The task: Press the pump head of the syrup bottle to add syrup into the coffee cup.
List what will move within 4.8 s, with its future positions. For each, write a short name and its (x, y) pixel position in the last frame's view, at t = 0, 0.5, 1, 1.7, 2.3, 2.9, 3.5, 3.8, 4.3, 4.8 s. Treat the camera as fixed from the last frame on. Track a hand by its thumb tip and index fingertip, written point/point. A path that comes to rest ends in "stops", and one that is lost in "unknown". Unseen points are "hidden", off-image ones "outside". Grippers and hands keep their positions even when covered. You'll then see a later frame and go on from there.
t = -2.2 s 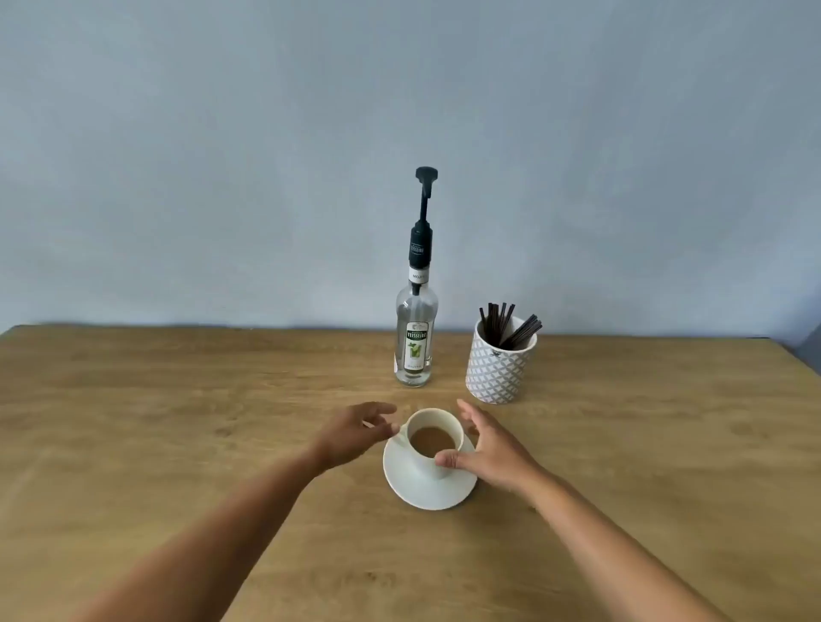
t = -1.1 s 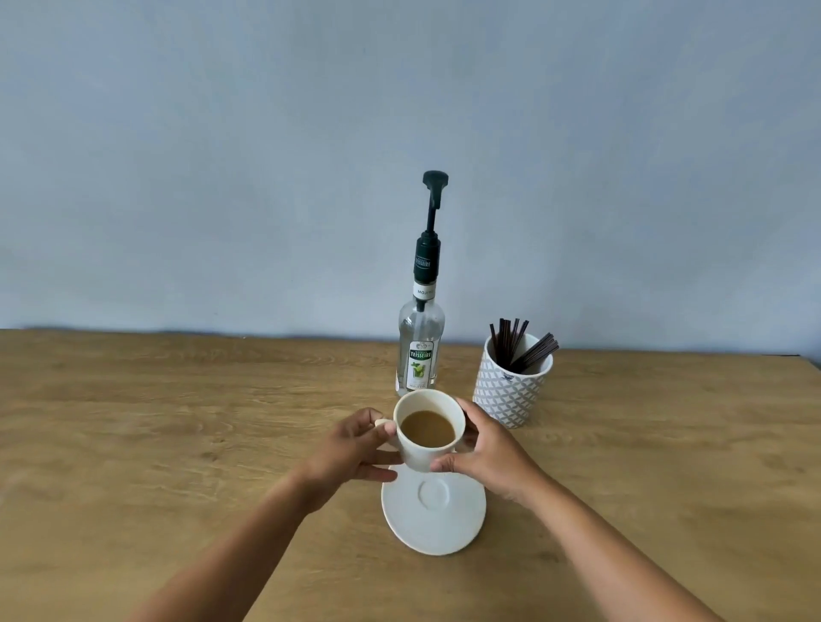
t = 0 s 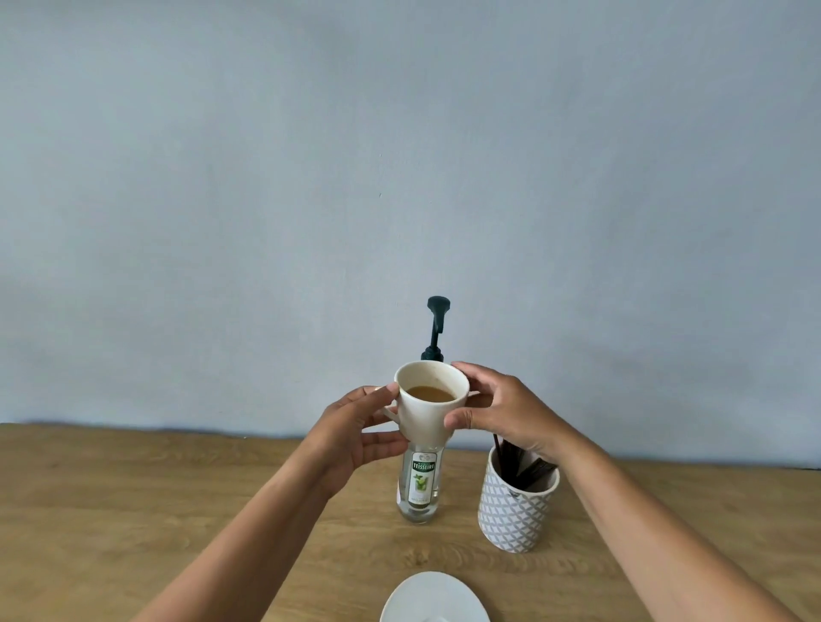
white coffee cup: (430, 401) (429, 391) (431, 381) (431, 379) (431, 379) (430, 381) (433, 378) (431, 378) stops
dark green syrup pump head: (439, 308) (439, 308) (437, 324) stops
left hand: (400, 392)/(399, 402) (399, 379)/(401, 390) (401, 367)/(404, 378) (402, 366)/(402, 378) (401, 367)/(401, 381) (400, 367)/(397, 385) (403, 366)/(401, 382) (401, 365)/(399, 380) stops
right hand: (442, 421)/(445, 370) (408, 266)/(433, 304) (377, 294)/(403, 309) (381, 303)/(403, 312) (383, 305)/(400, 314) (383, 313)/(402, 317) (387, 308)/(402, 317) (384, 311)/(403, 315) (387, 309)/(403, 313) (391, 312)/(404, 320)

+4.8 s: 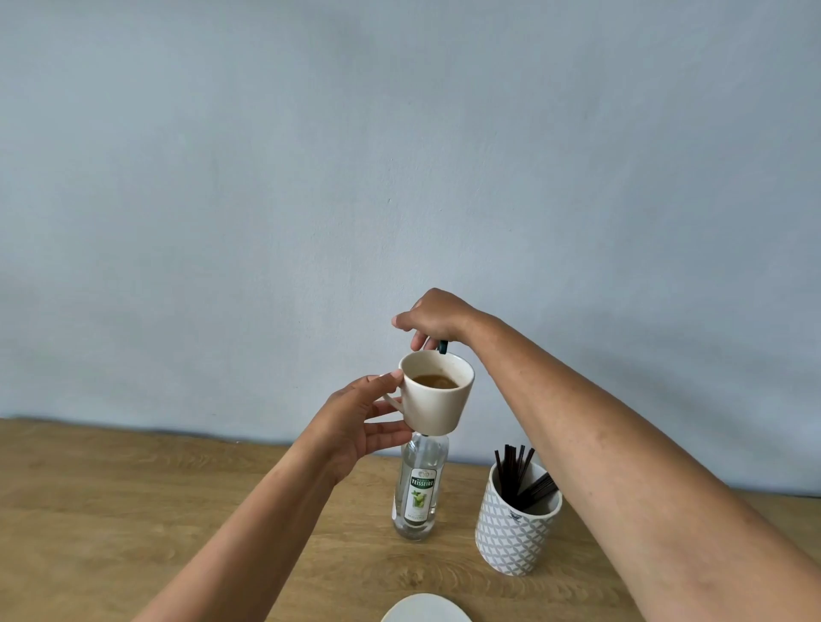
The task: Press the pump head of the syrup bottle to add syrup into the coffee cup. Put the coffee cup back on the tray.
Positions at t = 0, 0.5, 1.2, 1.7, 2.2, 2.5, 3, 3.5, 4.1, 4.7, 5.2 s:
white coffee cup: (435, 391) (433, 393) (437, 394) (437, 398) (441, 399) (442, 399) (444, 420) (438, 512) (430, 621) outside outside
dark green syrup pump head: (443, 342) (442, 336) (443, 345) (443, 336) (444, 344) (443, 340) (446, 323) stops
left hand: (404, 376)/(399, 391) (402, 376)/(400, 391) (405, 379)/(403, 393) (407, 381)/(404, 397) (409, 385)/(407, 399) (412, 384)/(408, 399) (413, 406)/(410, 421) (403, 497)/(405, 512) (393, 617)/outside outside outside
right hand: (396, 323)/(409, 331) (391, 321)/(408, 321) (396, 323)/(407, 332) (390, 322)/(404, 328) (398, 322)/(408, 333) (391, 312)/(407, 326) (447, 292)/(442, 320) (463, 505)/(454, 478) outside/(443, 584) outside/(454, 606) (483, 589)/(483, 555)

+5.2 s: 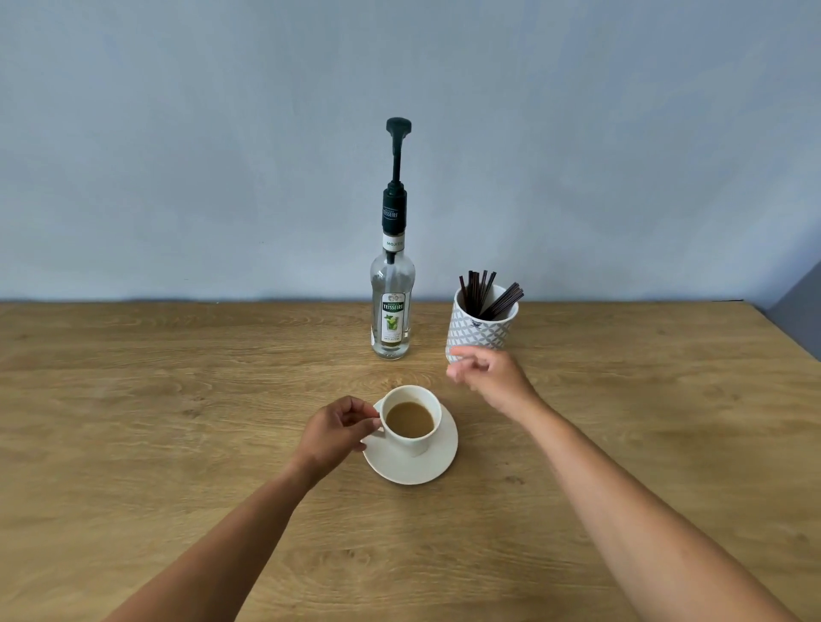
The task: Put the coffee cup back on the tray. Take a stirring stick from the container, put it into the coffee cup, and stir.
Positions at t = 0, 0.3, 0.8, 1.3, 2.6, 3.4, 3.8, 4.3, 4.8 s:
dark brown stirring stick: hidden hidden hidden (503, 303) (525, 268) (430, 393) (414, 403) (441, 402) (437, 397)
right hand: (448, 372)/(448, 351) (519, 303)/(527, 296) (514, 300)/(515, 300) (511, 294)/(517, 294) (558, 238)/(553, 237) (438, 371)/(438, 356) (411, 399)/(408, 396) (441, 399)/(433, 401) (440, 395)/(432, 397)

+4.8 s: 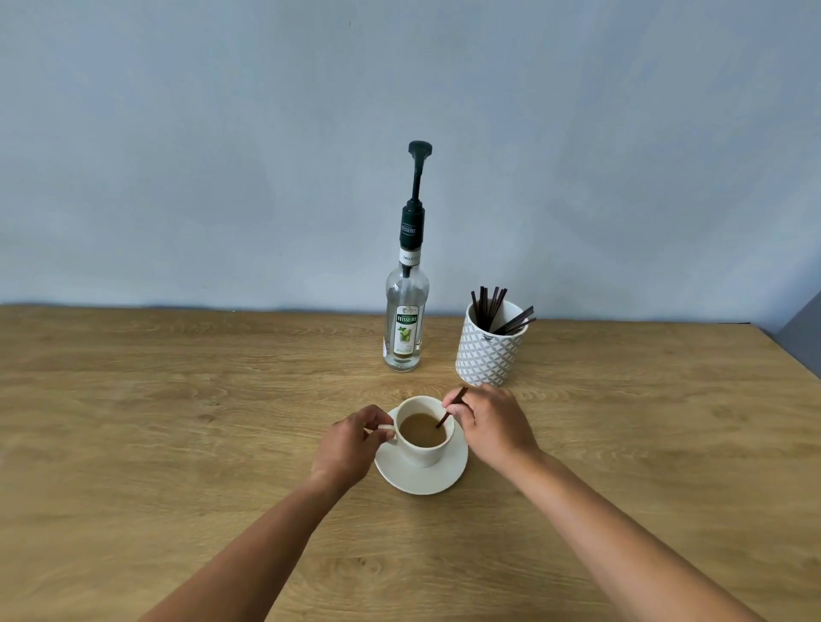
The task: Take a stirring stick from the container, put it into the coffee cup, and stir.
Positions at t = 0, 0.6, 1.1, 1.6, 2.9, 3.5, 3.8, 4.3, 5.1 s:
dark brown stirring stick: (450, 408) (447, 412) (442, 413) (437, 414) (446, 417) (442, 421) (431, 418) (426, 420) (439, 417)
right hand: (453, 406)/(445, 407) (448, 411)/(439, 411) (445, 413)/(433, 412) (440, 416)/(427, 413) (449, 416)/(437, 413) (444, 418)/(431, 415) (433, 418)/(418, 416) (424, 419)/(413, 415) (440, 418)/(428, 415)

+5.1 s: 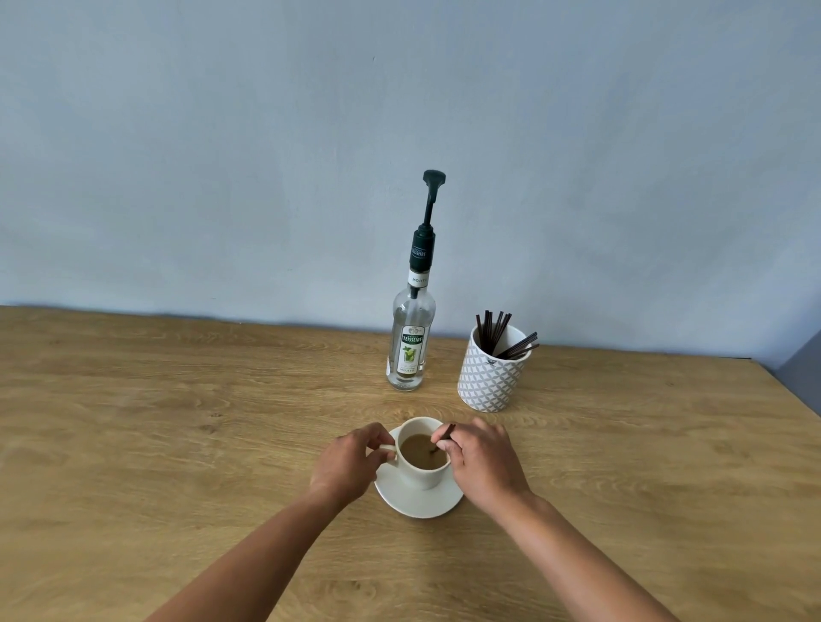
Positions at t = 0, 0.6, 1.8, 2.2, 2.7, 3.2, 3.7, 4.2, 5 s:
right hand: (442, 440)/(430, 437) (437, 434)/(426, 431) (423, 441)/(414, 439) (442, 436)/(432, 437) (447, 435)/(435, 433) (439, 435)/(426, 433) (434, 439)/(421, 436) (432, 437)/(420, 438) (427, 441)/(416, 440)

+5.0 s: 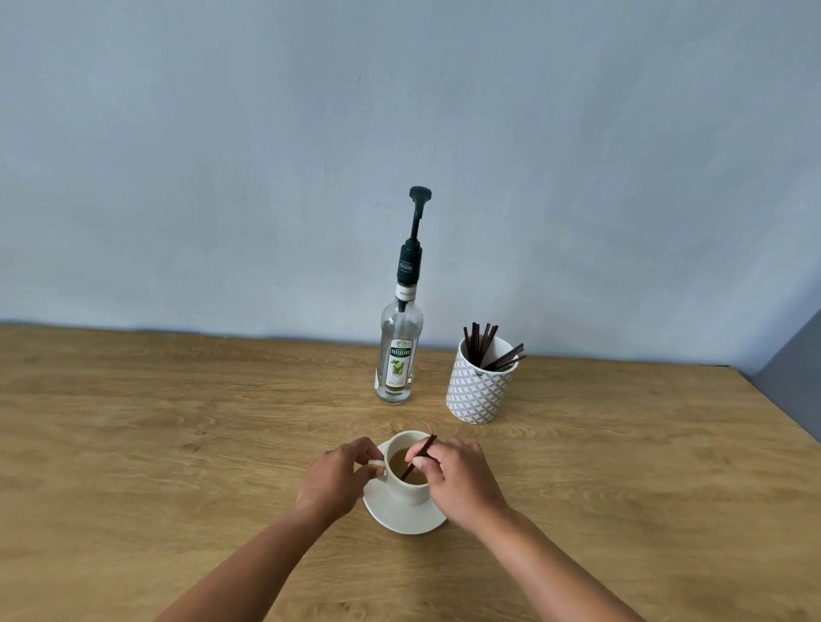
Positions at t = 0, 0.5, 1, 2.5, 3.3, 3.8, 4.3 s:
dark brown stirring stick: (418, 458) (433, 456) (433, 450) (432, 450) (422, 453) (428, 454) (430, 451)
right hand: (416, 455)/(405, 454) (437, 450)/(425, 454) (434, 453)/(421, 450) (436, 450)/(424, 449) (425, 452)/(410, 448) (429, 455)/(417, 451) (432, 448)/(419, 447)

